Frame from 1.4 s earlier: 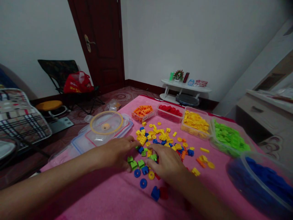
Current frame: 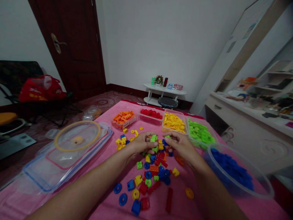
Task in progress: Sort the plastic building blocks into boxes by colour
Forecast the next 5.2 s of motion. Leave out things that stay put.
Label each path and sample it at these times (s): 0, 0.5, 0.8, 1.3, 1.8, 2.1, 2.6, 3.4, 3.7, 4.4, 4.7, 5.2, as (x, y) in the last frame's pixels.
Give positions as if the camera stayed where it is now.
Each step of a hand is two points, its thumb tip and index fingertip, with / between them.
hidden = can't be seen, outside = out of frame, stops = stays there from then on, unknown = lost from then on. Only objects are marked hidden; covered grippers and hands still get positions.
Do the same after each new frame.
handful of green blocks: (155, 141) (157, 141) (156, 141) (147, 134) (143, 131) (153, 140) (179, 134) hidden hidden hidden hidden hidden
left hand: (161, 145)/(158, 138) (163, 151)/(162, 139) (156, 150)/(161, 139) (148, 137)/(150, 135) (140, 120)/(146, 123) (149, 124)/(158, 129) (164, 140)/(169, 131) (157, 136)/(161, 132) (151, 140)/(156, 139) (145, 160)/(149, 155) (142, 154)/(148, 152) (142, 151)/(146, 149)
right hand: (165, 138)/(163, 138) (158, 142)/(161, 140) (156, 145)/(161, 143) (156, 152)/(150, 147) (145, 148)/(146, 148) (159, 138)/(154, 138) (182, 130)/(178, 128) (210, 105)/(204, 108) (174, 131)/(173, 129) (161, 152)/(156, 147) (155, 152)/(153, 146) (157, 153)/(157, 148)

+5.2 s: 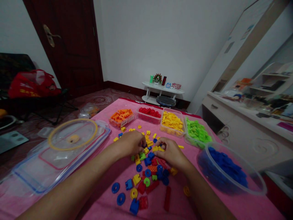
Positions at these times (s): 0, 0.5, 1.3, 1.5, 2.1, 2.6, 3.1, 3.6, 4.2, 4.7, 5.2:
handful of yellow blocks: (158, 149) (163, 139) (173, 119) hidden hidden hidden hidden hidden hidden hidden hidden
handful of blue blocks: hidden hidden hidden hidden hidden hidden hidden (154, 149) (151, 157) (150, 161) (159, 154)
left hand: (141, 150)/(144, 147) (155, 142)/(156, 135) (139, 127)/(142, 126) (139, 133)/(140, 128) (125, 130)/(123, 129) (128, 138)/(131, 138) (134, 148)/(139, 145) (137, 151)/(143, 146) (139, 152)/(141, 149) (133, 164)/(137, 159) (132, 154)/(135, 152)
right hand: (156, 152)/(156, 147) (165, 136)/(165, 134) (176, 112)/(177, 112) (168, 113)/(169, 112) (131, 131)/(130, 126) (131, 136)/(129, 132) (154, 152)/(153, 146) (156, 148)/(152, 147) (149, 161)/(149, 154) (151, 163)/(151, 161) (152, 166)/(148, 158)

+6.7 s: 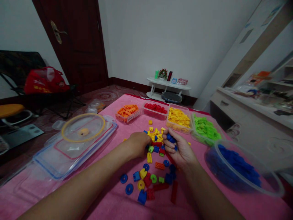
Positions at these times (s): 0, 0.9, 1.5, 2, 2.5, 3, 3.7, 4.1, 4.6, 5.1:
handful of blue blocks: (171, 140) (208, 145) (234, 149) hidden hidden hidden hidden hidden hidden hidden
blue round disc block: (124, 178) (124, 178) (124, 178) (124, 178) (124, 178) (124, 178) (128, 183) (164, 146) (171, 156) (172, 155)
small blue block: hidden hidden hidden hidden (144, 133) (144, 133) (148, 120) (168, 138) hidden hidden
cluster of mixed-colour blocks: (144, 181) (144, 181) (144, 181) (145, 182) (158, 160) (161, 165) (167, 172) stops
left hand: (143, 153)/(149, 149) (167, 136)/(174, 133) (163, 132)/(167, 132) (152, 124)/(155, 124) (137, 137)/(139, 137) (136, 138)/(136, 136) (150, 123)/(151, 120) (164, 137)/(170, 131) (153, 155)/(156, 156) (154, 152)/(155, 151)

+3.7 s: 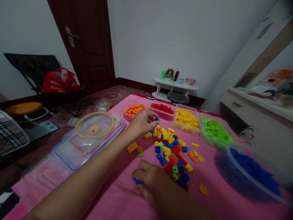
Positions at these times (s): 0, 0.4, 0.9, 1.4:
blue round disc block: (137, 180) (172, 146) (180, 156) (180, 156)
small blue block: (157, 120) (177, 139) hidden hidden
left hand: (158, 122)/(159, 119) (174, 137)/(179, 131) (160, 155)/(164, 155) (161, 152)/(163, 151)
right hand: (140, 180)/(137, 181) (178, 133)/(170, 136) (168, 159)/(170, 160) (173, 155)/(174, 159)

